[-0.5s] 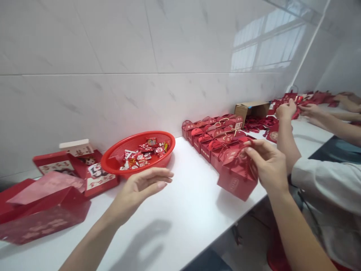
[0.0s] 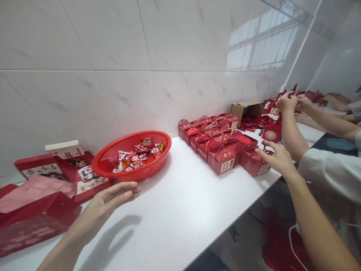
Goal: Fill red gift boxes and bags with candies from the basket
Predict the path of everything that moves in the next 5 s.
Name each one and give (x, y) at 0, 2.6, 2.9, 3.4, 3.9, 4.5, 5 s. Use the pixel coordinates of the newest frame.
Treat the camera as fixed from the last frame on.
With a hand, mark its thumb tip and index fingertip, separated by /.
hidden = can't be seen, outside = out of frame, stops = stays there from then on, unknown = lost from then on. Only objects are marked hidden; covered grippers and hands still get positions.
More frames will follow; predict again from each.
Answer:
red gift box with ribbon handle: (255, 160) hidden (244, 158) stops
red paper gift bag with gold characters: (37, 225) (55, 212) (100, 232) (132, 205) (153, 198) (153, 201) (153, 198)
left hand: (135, 192)/(137, 187) (33, 208)/(58, 192) (111, 195)/(130, 187) (124, 179)/(129, 176) (148, 176)/(154, 177) (147, 176)/(152, 176) (147, 174)/(153, 174)
right hand: (255, 149)/(258, 145) (162, 256)/(148, 236) (136, 212)/(131, 177) (146, 201)/(143, 189) (158, 174)/(156, 178) (162, 179)/(156, 182) (161, 179)/(161, 182)

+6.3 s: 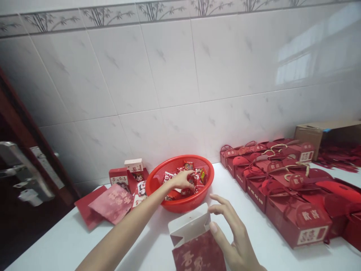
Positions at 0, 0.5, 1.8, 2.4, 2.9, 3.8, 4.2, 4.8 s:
left hand: (194, 191)/(196, 173) (199, 191)/(201, 179) unknown

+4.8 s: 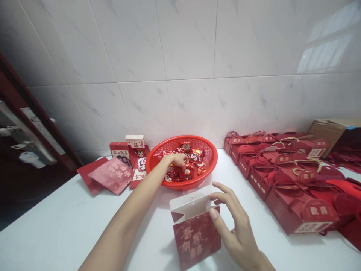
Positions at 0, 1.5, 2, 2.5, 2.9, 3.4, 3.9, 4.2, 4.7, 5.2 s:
handful of red wrapped candies: hidden (186, 153) (178, 146) (183, 152) (185, 153) (184, 152) (184, 151) (186, 152) (189, 153) (193, 153)
left hand: (184, 172)/(188, 165) (189, 158)/(189, 144) (182, 151)/(179, 138) (187, 156)/(185, 145) (185, 150)/(187, 150) (182, 147)/(184, 153) (185, 153)/(184, 149) (184, 153)/(183, 149) (189, 156)/(187, 150) (183, 155)/(185, 152)
right hand: (215, 208)/(210, 199) (228, 182)/(225, 177) (189, 157)/(194, 151) (182, 155)/(184, 152) (184, 154)/(185, 153) (183, 157)/(184, 155) (189, 159)/(189, 152) (189, 155)/(195, 148) (186, 155)/(191, 151) (187, 153)/(192, 150)

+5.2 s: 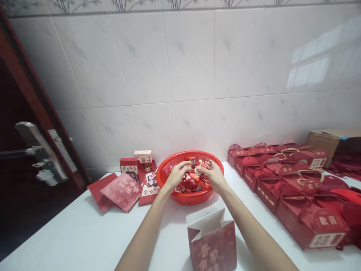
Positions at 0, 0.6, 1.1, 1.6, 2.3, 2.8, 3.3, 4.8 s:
left hand: (192, 168)/(194, 165) (197, 169)/(195, 167) (179, 173)/(186, 170) unknown
right hand: (197, 167)/(201, 163) (197, 166)/(200, 162) (204, 160)/(208, 160) (205, 160)/(209, 160) (204, 161)/(208, 161) (204, 161)/(207, 161) (204, 161)/(207, 161) (201, 164)/(204, 160)

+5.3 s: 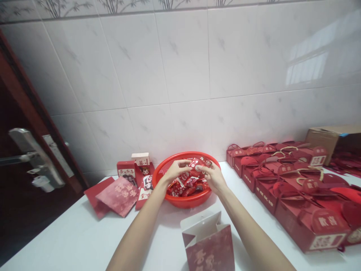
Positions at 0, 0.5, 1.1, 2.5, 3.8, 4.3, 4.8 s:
handful of red wrapped candies: (200, 165) (200, 164) (200, 166) (198, 168) (208, 164) stops
left hand: (194, 169)/(194, 164) (194, 166)/(194, 159) (199, 173)/(200, 167) (198, 165)/(201, 167) (189, 165)/(189, 167) unknown
right hand: (197, 166)/(201, 161) (198, 165)/(201, 161) (198, 164)/(202, 160) (195, 171)/(196, 164) (207, 159)/(210, 159) stops

